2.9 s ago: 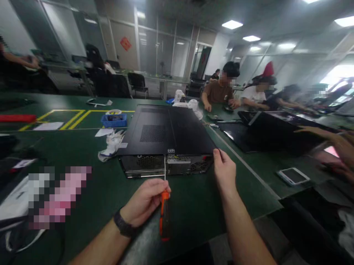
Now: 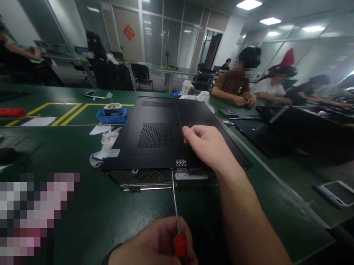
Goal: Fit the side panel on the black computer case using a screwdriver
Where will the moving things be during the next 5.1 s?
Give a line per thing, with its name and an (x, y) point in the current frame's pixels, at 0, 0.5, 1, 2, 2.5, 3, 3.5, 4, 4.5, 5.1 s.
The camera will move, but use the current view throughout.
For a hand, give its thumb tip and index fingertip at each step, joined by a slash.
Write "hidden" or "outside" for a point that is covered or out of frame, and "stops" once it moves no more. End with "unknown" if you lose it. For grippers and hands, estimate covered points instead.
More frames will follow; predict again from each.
red-handled screwdriver: (179, 236) (183, 235) (184, 235) (181, 234) (169, 197) (173, 192) (169, 190) stops
left hand: outside/(187, 254) outside/(194, 252) outside/(200, 256) (184, 259)/(193, 252) unknown
right hand: (182, 127)/(187, 145) (182, 127)/(187, 145) (181, 127)/(186, 145) (170, 168)/(179, 150) outside outside outside outside outside outside

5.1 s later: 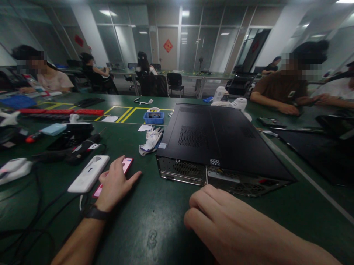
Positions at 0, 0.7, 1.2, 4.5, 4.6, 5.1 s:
red-handled screwdriver: (206, 180) (207, 178) (215, 219) hidden (209, 219) (209, 218)
left hand: (138, 170)/(125, 156) (162, 199)/(159, 198) outside unknown
right hand: (199, 234)/(201, 236) (204, 237)/(203, 241) (220, 250)/(215, 222) (214, 141)/(219, 147) stops

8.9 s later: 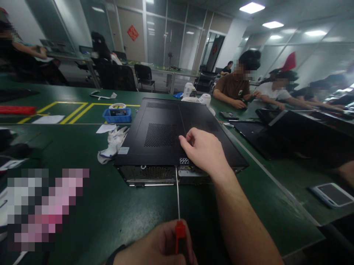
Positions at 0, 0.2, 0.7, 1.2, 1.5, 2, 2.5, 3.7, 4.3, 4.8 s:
left hand: (189, 264)/(190, 256) (186, 261)/(199, 258) outside/(190, 253) outside/(190, 253) (186, 256)/(195, 255) (188, 259)/(191, 251) outside/(190, 254) (186, 257)/(197, 255) outside/(192, 255) (186, 262)/(199, 258)

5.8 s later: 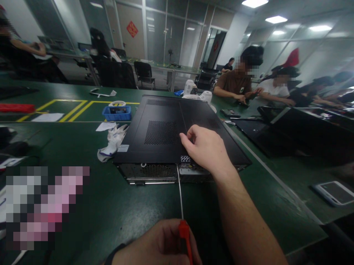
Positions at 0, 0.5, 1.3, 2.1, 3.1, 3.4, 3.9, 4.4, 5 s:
left hand: outside/(196, 259) outside/(195, 258) (189, 264)/(195, 258) outside/(193, 254) outside/(194, 254) outside/(203, 259) outside/(191, 255) (191, 258)/(204, 259) outside/(199, 256)

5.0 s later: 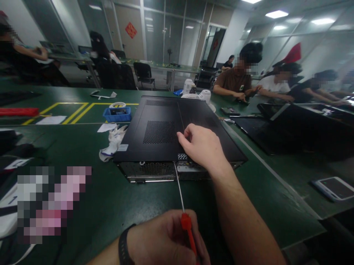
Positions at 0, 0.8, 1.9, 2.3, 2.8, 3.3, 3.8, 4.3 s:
left hand: outside/(195, 247) (180, 260)/(200, 259) (187, 258)/(196, 254) (187, 255)/(195, 247) (188, 263)/(199, 257) (183, 258)/(196, 252) outside/(189, 246) (186, 253)/(198, 251)

